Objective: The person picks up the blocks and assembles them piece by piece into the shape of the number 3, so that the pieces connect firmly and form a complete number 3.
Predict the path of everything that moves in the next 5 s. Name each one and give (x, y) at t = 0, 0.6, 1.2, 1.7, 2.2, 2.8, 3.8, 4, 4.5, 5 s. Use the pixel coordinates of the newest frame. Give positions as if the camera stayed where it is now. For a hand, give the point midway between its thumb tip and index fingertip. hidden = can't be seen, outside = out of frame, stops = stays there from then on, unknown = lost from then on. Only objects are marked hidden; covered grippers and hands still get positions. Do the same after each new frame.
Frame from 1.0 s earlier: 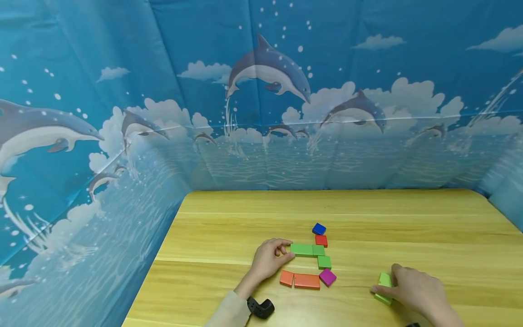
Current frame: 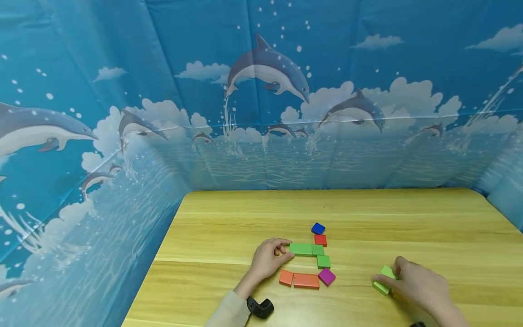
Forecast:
light green rectangular block: (385, 280) (375, 273) (354, 244) (335, 225) (331, 221) (309, 213) (303, 220) stops
right hand: (393, 276) (384, 277) (365, 249) (346, 226) (346, 224) (323, 214) (317, 221) (317, 221) (317, 221) (347, 208)

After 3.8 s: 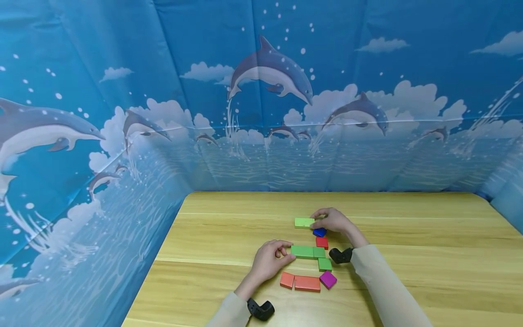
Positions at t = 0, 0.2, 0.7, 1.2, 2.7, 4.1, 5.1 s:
yellow square block: hidden hidden hidden (403, 299) (349, 233) (308, 213) (287, 218)
right hand: (319, 223) (319, 223) (319, 223) (349, 211) (357, 238) (315, 213) (296, 214)

